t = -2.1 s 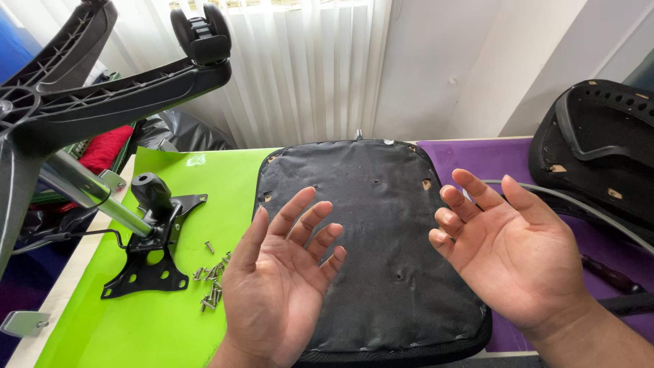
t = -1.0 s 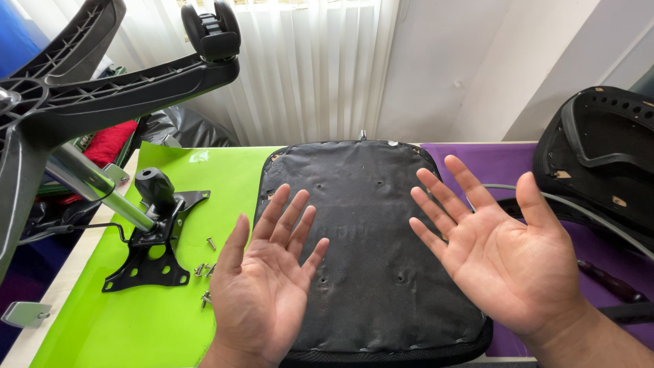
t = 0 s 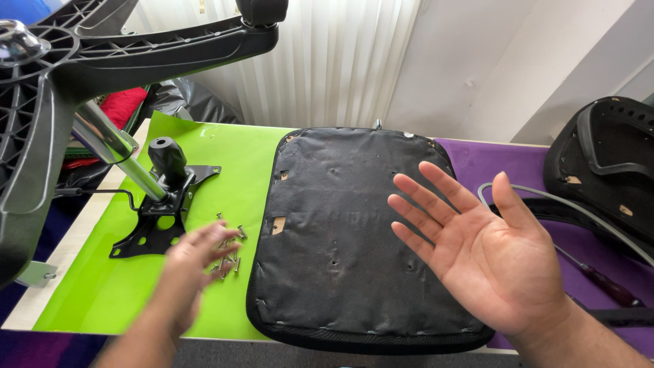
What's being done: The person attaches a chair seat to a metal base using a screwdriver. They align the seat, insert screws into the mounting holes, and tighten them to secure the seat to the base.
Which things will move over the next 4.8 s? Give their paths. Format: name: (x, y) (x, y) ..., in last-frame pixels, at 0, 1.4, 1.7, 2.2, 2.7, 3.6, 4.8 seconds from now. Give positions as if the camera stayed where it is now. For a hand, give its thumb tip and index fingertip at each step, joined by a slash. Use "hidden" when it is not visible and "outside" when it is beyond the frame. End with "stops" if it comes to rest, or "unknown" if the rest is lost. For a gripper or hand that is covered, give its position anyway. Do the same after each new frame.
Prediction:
black wheeled chair base with chrome column and mounting plate: (102, 135) (100, 127) (87, 86) (171, 5) (334, 66) (355, 90) (377, 123)
left hand: (216, 230)/(226, 227) (143, 135)/(114, 129) (143, 108)/(121, 101) (226, 46)/(201, 37) (340, 90)/(329, 91) (373, 112)/(353, 106) (305, 239)/(306, 234)
right hand: (504, 169)/(420, 169) (489, 195)/(413, 190) (494, 201)/(416, 196) (536, 207)/(452, 198) outside/(535, 217) (571, 209)/(477, 202) (401, 246)/(402, 240)

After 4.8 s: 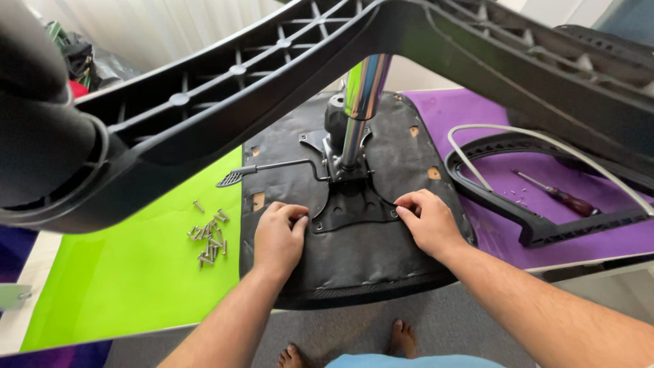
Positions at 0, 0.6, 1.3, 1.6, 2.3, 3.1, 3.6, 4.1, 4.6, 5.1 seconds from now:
black wheeled chair base with chrome column and mounting plate: (366, 87) (376, 87) (376, 87) (377, 84) (375, 82) (367, 78) (355, 74) (362, 95) (362, 99) (362, 102)
left hand: (305, 219)/(305, 213) (314, 219)/(315, 219) (314, 217)/(316, 218) (314, 217)/(315, 217) (316, 246)/(309, 216) (315, 248)/(308, 220) (322, 228)/(314, 211) (318, 220)/(313, 214) stops

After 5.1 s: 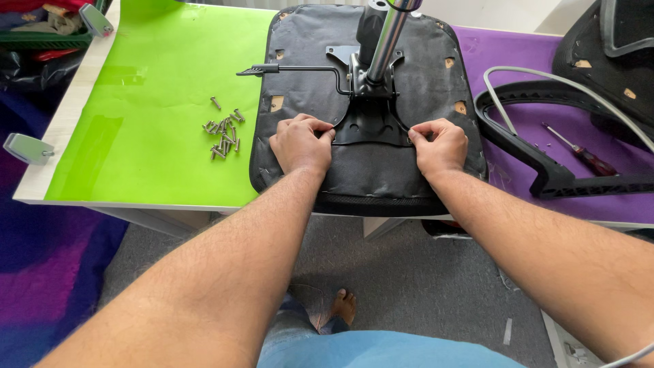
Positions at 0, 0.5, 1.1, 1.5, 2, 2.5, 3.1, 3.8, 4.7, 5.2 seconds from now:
black wheeled chair base with chrome column and mounting plate: (401, 10) (401, 3) outside outside outside outside outside outside outside outside
left hand: (332, 133)/(332, 132) (331, 133)/(331, 133) (328, 132)/(327, 133) (328, 132)/(327, 134) (328, 133)/(328, 133) (328, 132)/(328, 134) (329, 133)/(329, 135) (330, 134)/(329, 135) (227, 131)/(221, 121) (229, 119)/(228, 118)
right hand: (411, 133)/(413, 132) (411, 132)/(414, 131) (416, 134)/(419, 133) (416, 133)/(419, 133) (416, 135)/(418, 136) (416, 134)/(419, 135) (416, 133)/(420, 134) (418, 134)/(421, 135) (428, 127)/(427, 132) (427, 127)/(425, 137)

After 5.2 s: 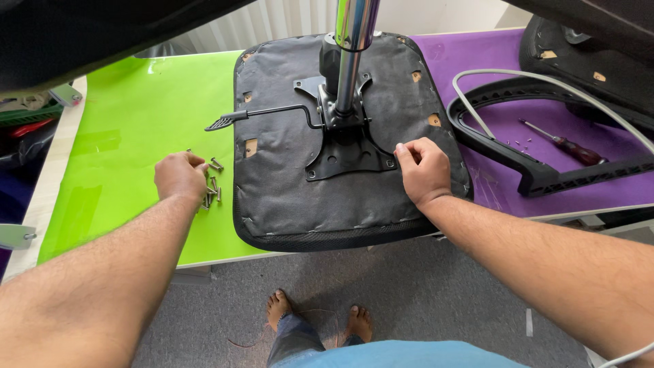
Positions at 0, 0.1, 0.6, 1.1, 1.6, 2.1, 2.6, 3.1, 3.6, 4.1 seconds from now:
silver screw: hidden (198, 162) (297, 163) (313, 169) stops
left hand: (205, 166)/(203, 165) (200, 160)/(198, 161) (297, 167)/(292, 159) (315, 172)/(312, 167) (315, 173)/(312, 169) (314, 170)/(310, 170) (316, 170)/(314, 167) (318, 167)/(313, 168) (316, 170)/(316, 165) (320, 174)/(310, 155)
right hand: (399, 146)/(399, 155) (398, 146)/(399, 154) (402, 147)/(402, 153) (402, 146)/(402, 154) (395, 156)/(404, 151) (392, 151)/(397, 154) (392, 150)/(395, 155) (392, 152)/(396, 157) (392, 149)/(396, 154) (405, 145)/(402, 141)

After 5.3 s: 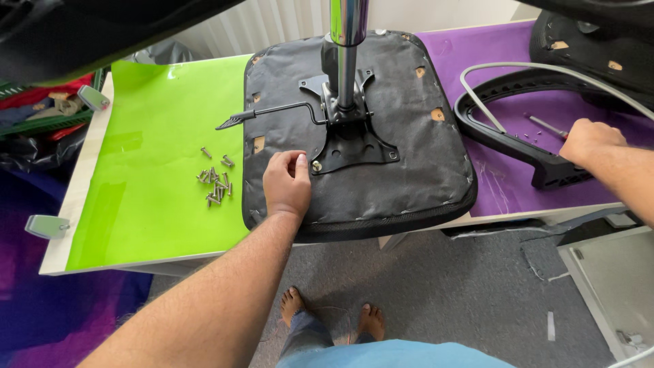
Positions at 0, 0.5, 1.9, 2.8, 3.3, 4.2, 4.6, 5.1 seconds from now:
screwdriver with dark red handle: (565, 135) (575, 88) (312, 140) (260, 117) (255, 129) (249, 127) (240, 121) (256, 121)
left hand: (302, 156)/(303, 156) (302, 162)/(305, 156) (316, 168)/(311, 164) (310, 169)/(306, 162) (311, 171)/(300, 159) (301, 163)/(305, 158) (295, 156)/(299, 157) (292, 156)/(295, 157)
right hand: (565, 155)/(580, 142) (572, 101)/(586, 95) (352, 147)/(358, 136) (295, 133)/(300, 107) (274, 117)/(308, 103) (277, 127)/(297, 112) (297, 139)/(279, 136) (269, 114)/(305, 95)

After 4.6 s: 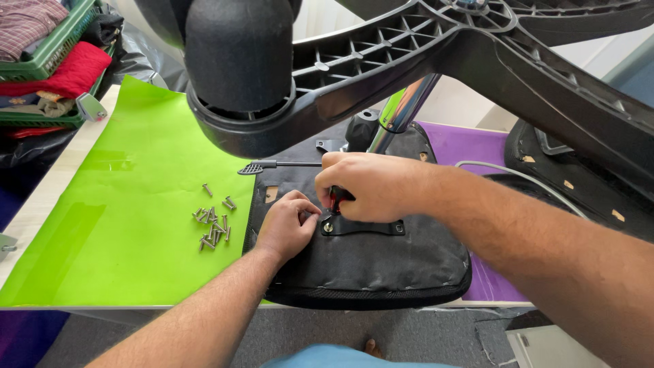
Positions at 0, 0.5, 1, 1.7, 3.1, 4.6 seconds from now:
screwdriver with dark red handle: (336, 200) (334, 196) (339, 196) (336, 186) (346, 185) (344, 194)
right hand: (346, 211)/(328, 204) (317, 179)/(351, 167) (321, 172)/(346, 173) (334, 168)/(323, 141) (353, 166)/(350, 154) (350, 185)/(347, 160)

